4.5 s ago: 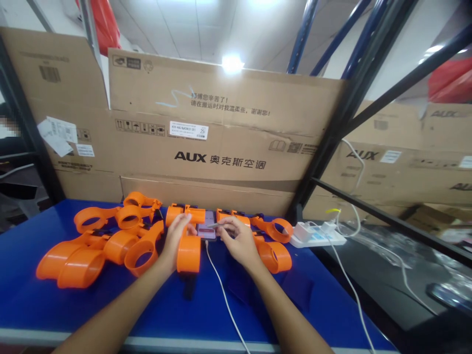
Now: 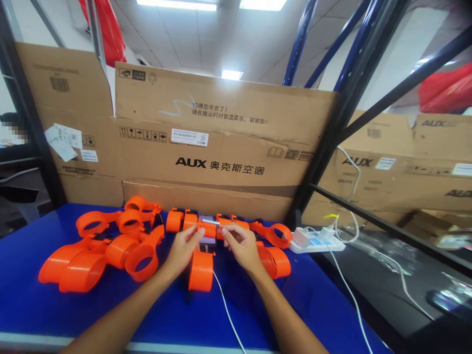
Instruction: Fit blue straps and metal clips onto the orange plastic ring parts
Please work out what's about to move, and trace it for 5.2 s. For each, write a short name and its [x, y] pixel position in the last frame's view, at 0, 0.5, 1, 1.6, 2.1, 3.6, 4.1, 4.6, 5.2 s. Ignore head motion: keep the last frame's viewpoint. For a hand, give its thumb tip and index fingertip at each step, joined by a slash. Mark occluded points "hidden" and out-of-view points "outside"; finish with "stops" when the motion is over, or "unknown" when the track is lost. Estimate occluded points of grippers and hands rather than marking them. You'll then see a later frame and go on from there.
orange plastic ring part: [201, 265] [199, 263] [188, 252] [192, 256] [194, 258] [199, 265] [197, 265] [195, 265] [202, 275]
thin silver metal strip: [209, 222] [205, 219] [192, 212] [197, 216] [198, 217] hidden hidden hidden hidden
black clip: hidden hidden [205, 260] [209, 253] [214, 231] [206, 225] [206, 226] [206, 227] [204, 232]
dark blue strap piece: hidden hidden hidden hidden hidden hidden hidden [223, 251] [224, 231]
left hand: [205, 229]/[207, 233] [201, 226]/[202, 228] [186, 218]/[184, 230] [191, 221]/[188, 232] [194, 221]/[193, 229] [200, 226]/[198, 241] unknown
right hand: [222, 229]/[219, 231] [216, 234]/[211, 224] [202, 267]/[197, 255] [203, 254]/[204, 249] [220, 235]/[218, 230] [229, 243]/[229, 250] [221, 243]/[218, 248] [222, 252]/[219, 249] [223, 229]/[222, 228]

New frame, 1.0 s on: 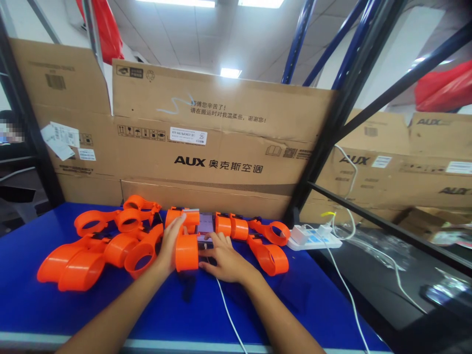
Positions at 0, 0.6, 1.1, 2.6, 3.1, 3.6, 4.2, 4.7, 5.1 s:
orange plastic ring part: [187, 250] [191, 254] [193, 255] [198, 262] [196, 262] [194, 262] [201, 272] stops
black clip: [204, 258] [208, 251] [212, 229] [205, 223] [205, 224] [204, 225] [203, 230] stops
dark blue strap piece: hidden hidden hidden hidden hidden [222, 249] [223, 228] [226, 228] [225, 232]
left hand: [185, 216]/[183, 228] [190, 219]/[187, 230] [192, 219]/[191, 227] [198, 224]/[197, 239] unknown
right hand: [201, 264]/[196, 253] [202, 252]/[203, 246] [219, 233]/[217, 228] [228, 240]/[227, 247] [219, 241]/[217, 246] [221, 249]/[217, 247] [221, 226]/[220, 225] [225, 224]/[223, 226] [217, 230]/[220, 222]

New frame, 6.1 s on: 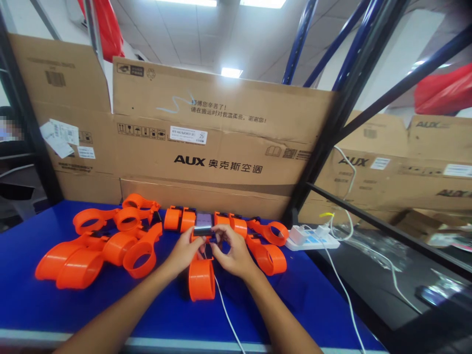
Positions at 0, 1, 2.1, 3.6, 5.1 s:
orange plastic ring part: [201, 273] [201, 274] [201, 278] [201, 276] [186, 247]
dark blue strap piece: [216, 237] [217, 237] [217, 241] [211, 237] [176, 211]
left hand: [207, 236]/[206, 234] [209, 239]/[207, 235] [209, 242]/[207, 238] [211, 239]/[212, 230] [174, 210]/[189, 215]
right hand: [213, 242]/[212, 231] [213, 243]/[211, 226] [214, 248]/[207, 228] [215, 231]/[215, 225] [189, 293]/[183, 259]

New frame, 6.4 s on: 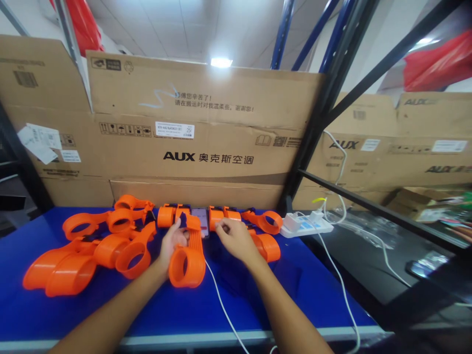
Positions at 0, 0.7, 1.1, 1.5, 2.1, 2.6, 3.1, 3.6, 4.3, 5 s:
orange plastic ring part: [188, 261] [188, 261] [185, 257] [185, 255] [192, 261] [208, 250] stops
dark blue strap piece: [183, 220] [183, 220] [176, 216] [175, 216] [185, 222] [188, 223] [194, 223] stops
dark blue strap piece: hidden [226, 247] [224, 225] [208, 225] [209, 226] [221, 222] [215, 224] stops
left hand: [183, 217]/[196, 224] [183, 218]/[196, 225] [177, 215]/[191, 221] [175, 215]/[188, 221] [185, 219]/[199, 221] [189, 225]/[191, 218] [195, 226]/[194, 218] stops
right hand: [217, 225]/[221, 236] [222, 241]/[228, 251] [221, 224]/[228, 233] [210, 224]/[211, 210] [207, 227]/[207, 210] [219, 215]/[222, 205] [211, 226]/[211, 209] [208, 227]/[207, 212] stops

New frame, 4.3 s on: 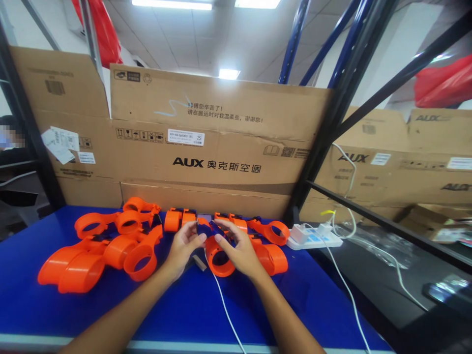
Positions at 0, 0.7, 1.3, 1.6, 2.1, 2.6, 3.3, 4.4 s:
orange plastic ring part: [218, 256] [216, 256] [217, 255] [202, 238] [200, 235] [198, 236] [211, 252] [189, 239]
dark blue strap piece: [223, 234] [222, 234] [223, 237] [219, 243] [217, 245] [216, 245] [219, 230] [203, 210]
left hand: [206, 234]/[203, 222] [206, 235]/[203, 222] [204, 241]/[202, 220] [203, 247]/[201, 220] [207, 243]/[199, 223] [206, 242]/[199, 223] [219, 268]/[216, 231] [200, 232]/[197, 227]
right hand: [217, 235]/[215, 220] [216, 235]/[215, 221] [215, 245]/[215, 225] [209, 256]/[215, 226] [209, 250]/[211, 228] [209, 251]/[211, 226] [230, 232]/[212, 227] [235, 225]/[223, 212]

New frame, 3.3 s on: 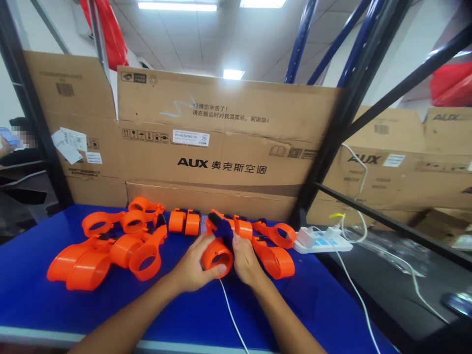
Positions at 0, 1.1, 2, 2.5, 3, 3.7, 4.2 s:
orange plastic ring part: [217, 254] [194, 240] [168, 262] [175, 261] [175, 261] hidden hidden
orange plastic ring part: [147, 258] [147, 258] [147, 258] [152, 259] [149, 260] [169, 267] [169, 274]
dark blue strap piece: [223, 231] [207, 211] hidden hidden hidden hidden hidden
left hand: [224, 269]/[221, 232] [204, 232]/[201, 228] [184, 242]/[175, 238] [157, 247]/[158, 234] [155, 252]/[158, 233] [178, 242]/[180, 235] [172, 250]/[172, 239]
right hand: [235, 234]/[216, 228] [240, 226]/[228, 212] [227, 233]/[212, 230] [192, 289]/[180, 266] [194, 279]/[185, 259] [186, 276]/[174, 256] [196, 266]/[189, 261]

